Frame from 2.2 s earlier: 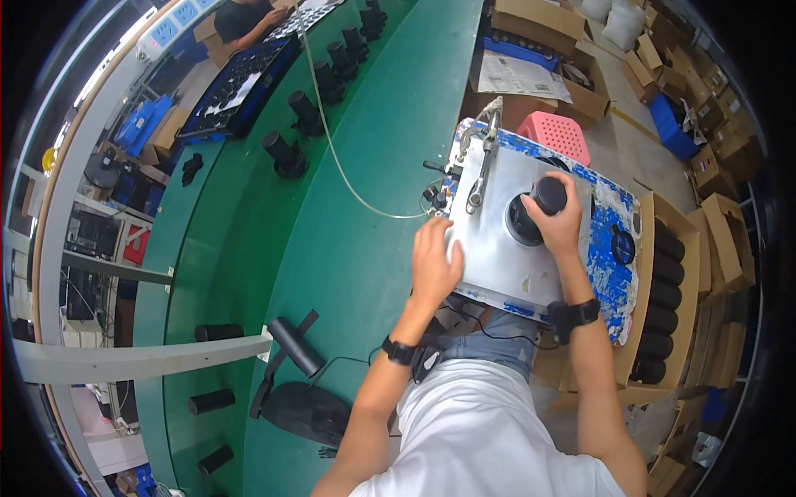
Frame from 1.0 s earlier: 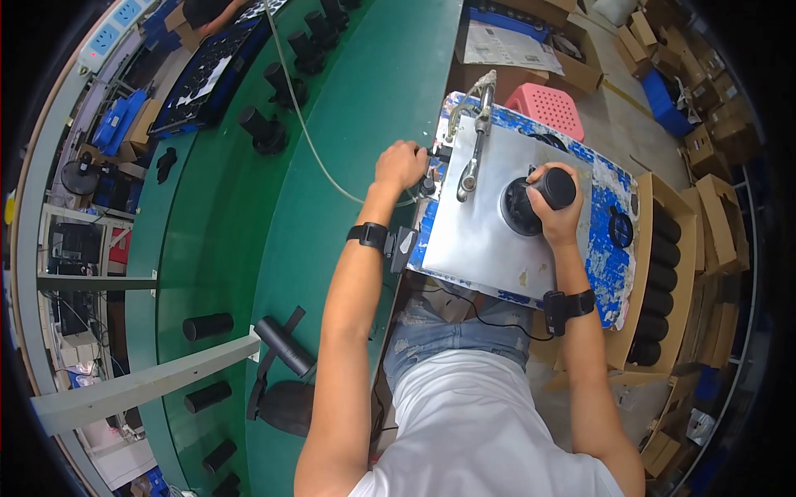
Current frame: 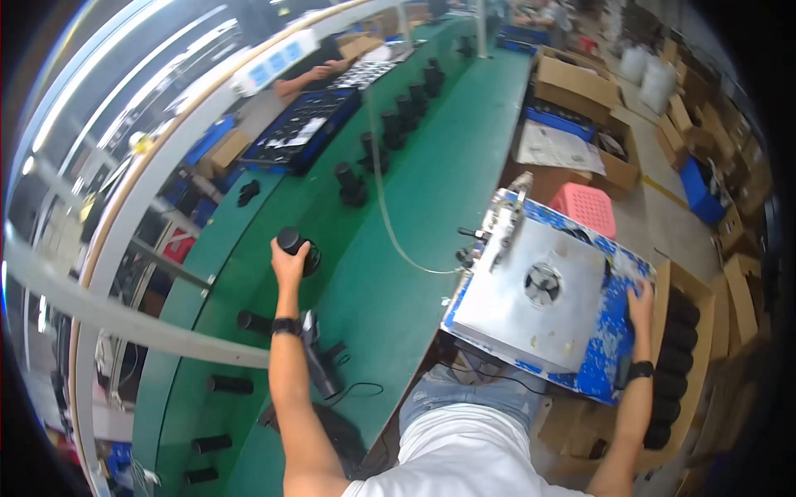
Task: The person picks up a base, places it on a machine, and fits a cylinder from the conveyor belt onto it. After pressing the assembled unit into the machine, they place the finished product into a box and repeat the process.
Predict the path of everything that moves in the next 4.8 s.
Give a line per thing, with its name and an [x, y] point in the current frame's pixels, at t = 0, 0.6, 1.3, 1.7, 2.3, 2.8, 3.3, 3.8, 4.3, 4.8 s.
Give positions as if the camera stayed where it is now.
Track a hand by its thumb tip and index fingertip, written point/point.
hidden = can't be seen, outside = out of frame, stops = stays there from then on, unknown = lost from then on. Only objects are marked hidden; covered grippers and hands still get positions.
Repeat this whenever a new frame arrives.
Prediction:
black cylinder: [292, 244] [286, 262] [297, 240] stops
black ring base: [305, 257] [300, 274] [308, 251] stops
black ring base: [636, 290] [616, 333] [490, 329] [483, 353] [505, 336] [523, 329] [538, 301] [545, 283] [539, 281] [536, 279]
left hand: [306, 248]/[282, 240] [295, 256]/[271, 257] [511, 327]/[508, 304] [489, 324]/[488, 335] [502, 319]/[500, 308] [520, 327]/[515, 304] [529, 304]/[525, 285] [534, 275]/[534, 256] [522, 278]/[527, 259] [448, 219]/[443, 224]
right hand: [622, 289]/[630, 277] [616, 344]/[622, 341] [507, 347]/[509, 335] [511, 336]/[518, 317] [514, 329]/[515, 314] [524, 329]/[531, 320] [536, 310]/[550, 286] [541, 289]/[557, 260] [525, 303]/[548, 257] [521, 297]/[551, 258]

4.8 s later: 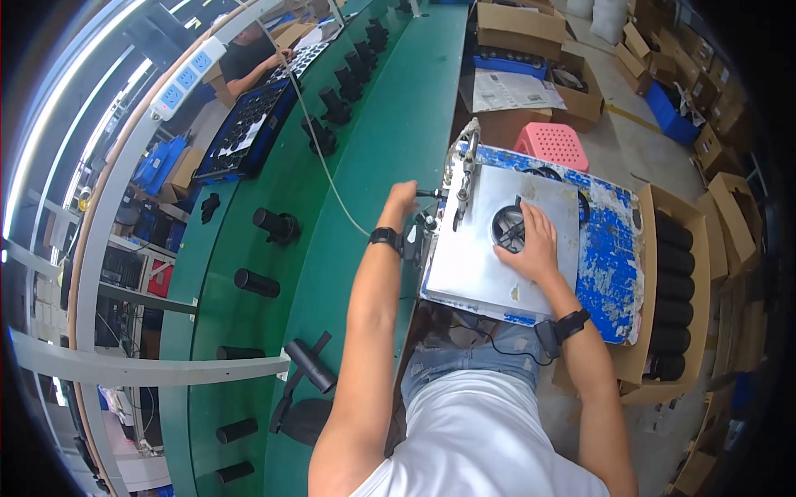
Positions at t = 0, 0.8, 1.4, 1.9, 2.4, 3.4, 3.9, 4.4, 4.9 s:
black cylinder: [257, 283] [257, 283] [257, 283] [257, 283] [328, 275] [530, 208] [524, 214] [527, 215] [533, 213]
black valve lever: [425, 193] [425, 194] [425, 194] [425, 194] [425, 194] [425, 194] [425, 194] [428, 191] [443, 193]
left hand: [414, 182]/[411, 188] [528, 260]/[524, 244] [529, 255]/[519, 243] [301, 211]/[286, 208] [319, 272]/[317, 266] [487, 285]/[487, 274] [480, 285]/[482, 277] [424, 190]/[422, 184] [436, 194]/[428, 195]
right hand: [503, 250]/[527, 203] [535, 225]/[546, 211] [537, 220]/[548, 204] [563, 232]/[565, 234] [536, 238]/[531, 234] [549, 203]/[554, 172] [522, 211]/[537, 194] stops

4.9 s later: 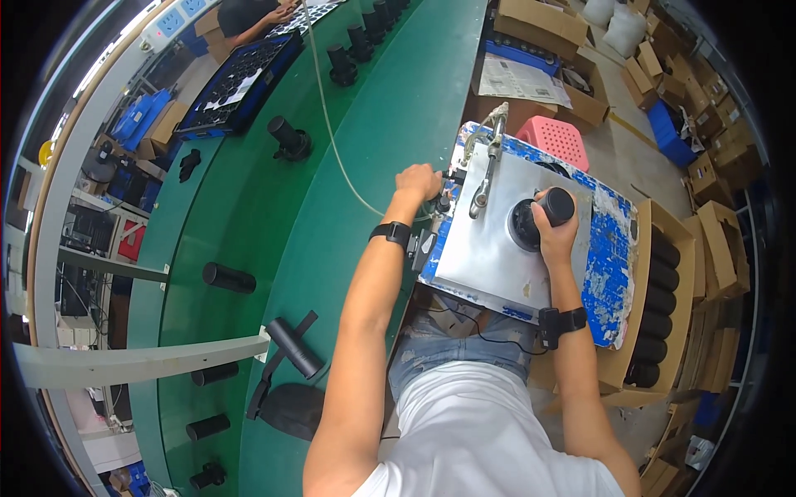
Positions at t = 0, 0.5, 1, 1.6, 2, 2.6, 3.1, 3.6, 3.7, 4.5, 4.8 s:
black cylinder: [550, 211] [545, 198] [264, 188] [270, 202] stops
black ring base: [529, 225] [510, 233] [274, 202] [284, 211] stops
black ring base: hidden hidden [592, 214] [599, 217] [565, 269] [531, 266] [528, 261] [528, 220] [524, 216] [523, 224] [515, 225]
black valve lever: [444, 175] [439, 174] [433, 172] [433, 172] [433, 172] [433, 172] [433, 172] [433, 172] [433, 172] [433, 172] [420, 174]
left hand: [436, 175]/[426, 175] [503, 229]/[498, 149] [267, 188]/[242, 181] [271, 190]/[248, 174] [563, 291]/[559, 246] [507, 260]/[503, 250] [530, 266]/[514, 250] [520, 224]/[512, 201] [518, 222]/[514, 193] [485, 216]/[486, 206] [417, 151]/[408, 156]
right hand: [532, 208]/[548, 195] [552, 200]/[558, 143] [605, 223]/[606, 215] [594, 238]/[597, 232] [558, 303]/[563, 293] [526, 275]/[529, 255] [534, 263]/[540, 256] [535, 226]/[543, 205] [532, 226]/[539, 201] [514, 250]/[540, 202] [509, 250]/[536, 202]

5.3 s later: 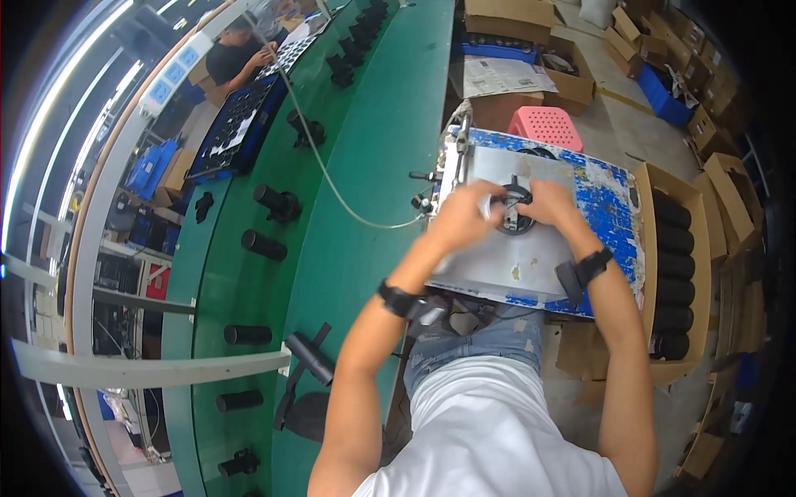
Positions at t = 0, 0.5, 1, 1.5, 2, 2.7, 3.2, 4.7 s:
black cylinder: [264, 245] [264, 245] [264, 245] [264, 245] [264, 245] [264, 245] [264, 245] [483, 272]
left hand: [489, 205]/[490, 186] [508, 214]/[496, 195] [498, 200]/[494, 192] [495, 200]/[493, 190] [502, 229]/[502, 216] [532, 233]/[522, 219] [518, 232]/[507, 220] [495, 291]/[481, 257]
right hand: [517, 211]/[529, 193] [517, 209]/[522, 190] [510, 197]/[515, 187] [514, 198]/[513, 185] [519, 207]/[526, 186] [528, 200]/[540, 183] [519, 195]/[525, 178] [502, 255]/[495, 228]

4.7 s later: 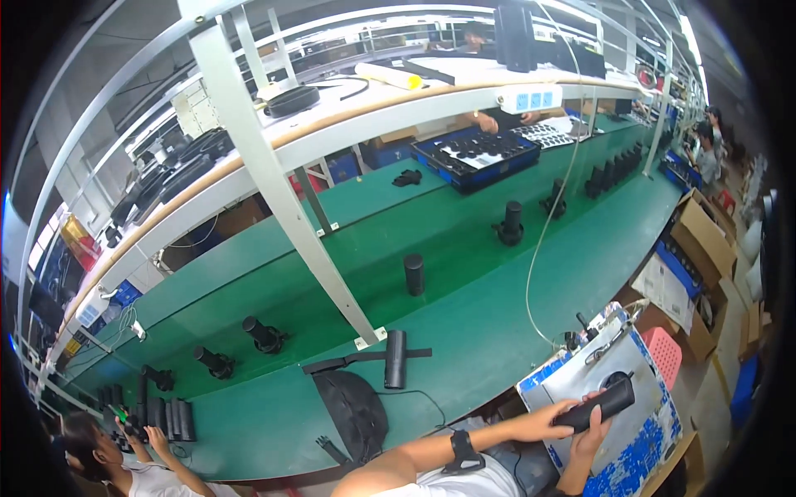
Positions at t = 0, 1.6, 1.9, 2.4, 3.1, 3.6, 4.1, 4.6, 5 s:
black cylinder: [596, 406] [641, 381] [638, 381] [634, 383] [635, 382] [695, 384] [531, 349] [422, 260] [423, 264]
black ring base: [616, 388] [616, 388] [616, 388] [616, 388] [616, 388] [683, 372] [519, 365] [423, 278] [425, 281]
left hand: [570, 428]/[580, 402] [561, 415]/[564, 420] unknown
right hand: [597, 410]/[603, 391] [642, 377]/[658, 364] [633, 372]/[650, 367] [626, 373]/[638, 368] [629, 374]/[641, 369] [690, 389]/[687, 379] [573, 409]/[593, 375] [643, 462]/[645, 456] [628, 475]/[646, 472]

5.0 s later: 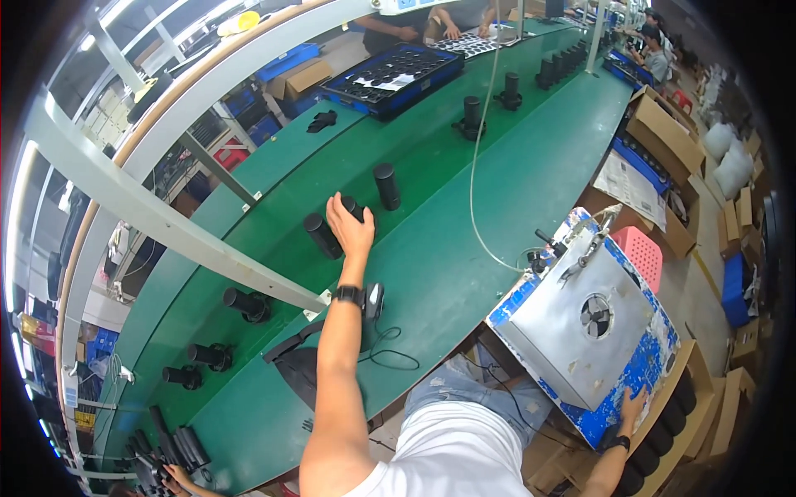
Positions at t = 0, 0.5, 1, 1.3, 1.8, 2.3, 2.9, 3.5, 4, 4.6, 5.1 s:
black cylinder: [351, 210] [372, 196] stops
black ring base: [359, 227] [379, 208] stops
black ring base: [635, 278] [635, 278] [635, 278] [635, 278] [635, 278] [611, 273] [629, 348] [636, 358] [621, 318] [623, 315] [616, 333]
black ring base: hidden hidden hidden [643, 290] [643, 290] [613, 281] [635, 341] [645, 358] stops
left hand: [369, 211]/[340, 195] [426, 331]/[422, 311] [438, 332]/[434, 309] unknown
right hand: [632, 391]/[650, 385] [637, 365]/[654, 364] [618, 388]/[635, 382] [599, 400]/[617, 395] [641, 305]/[645, 296] [605, 300]/[597, 276] [621, 361]/[630, 338] [626, 363]/[640, 330] [617, 325]/[613, 314] [634, 335]/[620, 317] [612, 333]/[615, 328]

